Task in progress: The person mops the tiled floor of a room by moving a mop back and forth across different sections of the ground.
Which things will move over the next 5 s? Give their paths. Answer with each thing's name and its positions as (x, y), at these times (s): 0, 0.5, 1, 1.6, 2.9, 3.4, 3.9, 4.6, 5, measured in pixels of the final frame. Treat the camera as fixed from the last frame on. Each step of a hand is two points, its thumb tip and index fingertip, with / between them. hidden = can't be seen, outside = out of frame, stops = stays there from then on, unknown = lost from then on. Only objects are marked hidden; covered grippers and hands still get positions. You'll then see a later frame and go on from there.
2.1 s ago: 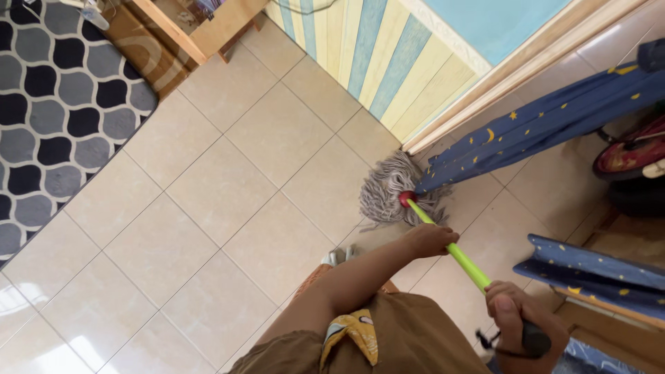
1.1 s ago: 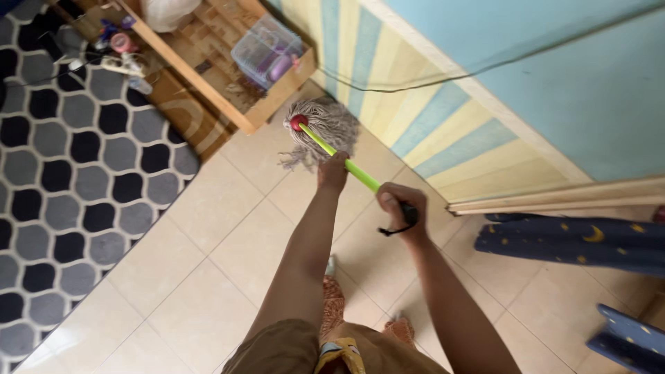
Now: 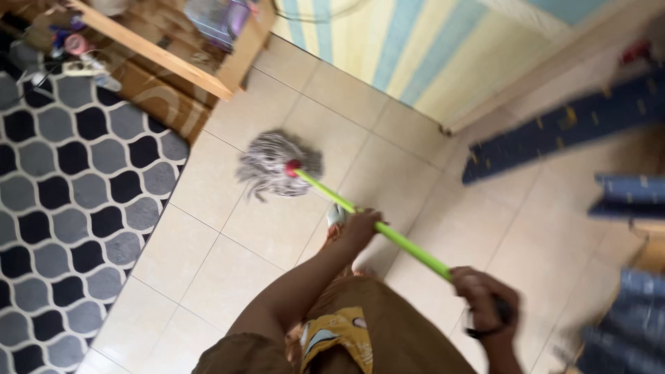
string mop with green handle: (320, 187) (455, 306) (326, 262) (195, 218) (236, 289) (320, 342) outside outside outside
left hand: (385, 226)/(384, 226) (471, 326)/(468, 319) (365, 270)/(364, 263) (235, 227)/(233, 211) (263, 284)/(264, 276) (334, 342)/(334, 343) outside outside outside
right hand: (474, 281)/(460, 287) outside outside (232, 291)/(237, 296) outside outside outside outside outside

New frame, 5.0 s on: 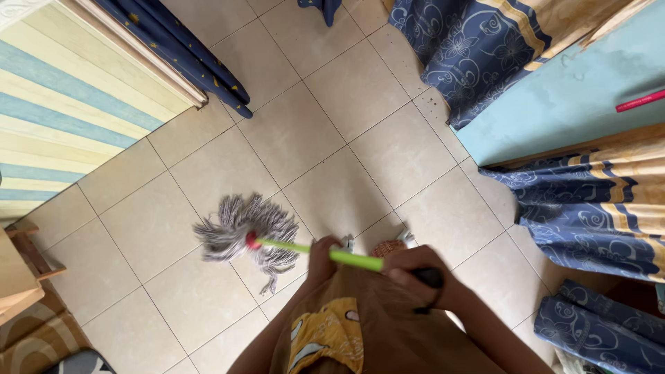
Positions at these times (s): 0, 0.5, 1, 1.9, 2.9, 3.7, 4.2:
string mop with green handle: (286, 246) (414, 147) (505, 141) (487, 224) (426, 325) (504, 331) outside
left hand: (345, 256)/(340, 250) (440, 179)/(450, 179) (518, 194)/(527, 187) (505, 248)/(502, 245) (455, 303)/(452, 302) (530, 316)/(523, 316) (340, 370)/(337, 367)
right hand: (395, 275)/(393, 280) (522, 221)/(526, 233) (628, 226)/(624, 221) outside outside outside outside

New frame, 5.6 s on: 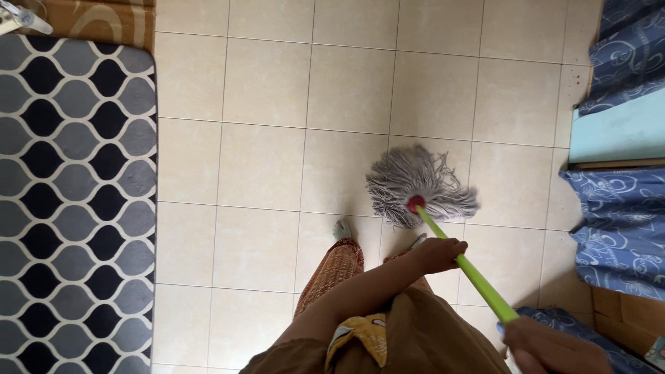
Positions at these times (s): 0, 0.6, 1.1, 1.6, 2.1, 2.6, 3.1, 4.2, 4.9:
string mop with green handle: (432, 224) (241, 229) (229, 254) (440, 292) (609, 323) (533, 316) (309, 314) outside outside
left hand: (463, 263)/(459, 252) (287, 226)/(283, 221) (282, 243)/(273, 247) (472, 293)/(452, 294) (571, 325)/(565, 320) (544, 353)/(541, 342) (351, 307)/(346, 299) outside outside
right hand: (515, 344)/(515, 346) (344, 256)/(347, 258) (342, 320)/(331, 302) outside outside outside outside outside outside

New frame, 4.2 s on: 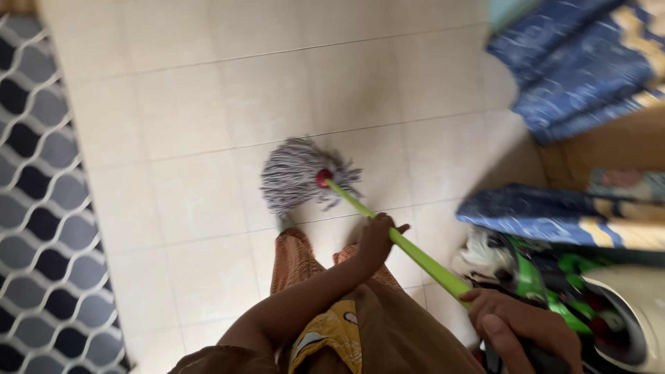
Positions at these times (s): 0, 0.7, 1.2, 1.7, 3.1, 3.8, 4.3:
string mop with green handle: (353, 202) (516, 210) (382, 226) (176, 278) (470, 295) (266, 327) (165, 359)
left hand: (407, 228)/(390, 234) (497, 245)/(493, 238) (420, 267)/(416, 257) (239, 271)/(231, 262) (465, 301)/(465, 297) (316, 320)/(313, 315) (223, 324)/(221, 320)
right hand: (491, 316)/(489, 335) (483, 281)/(490, 285) outside (275, 303)/(269, 298) outside outside outside

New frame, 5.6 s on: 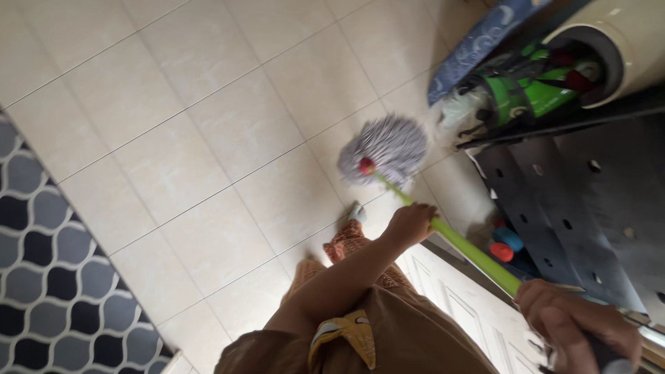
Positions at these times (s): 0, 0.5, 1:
string mop with green handle: (397, 191) (226, 314) (264, 312)
left hand: (437, 224)/(436, 218) (277, 287)/(276, 291) (330, 300)/(328, 305)
right hand: (544, 310)/(536, 338) (316, 298)/(316, 302) outside

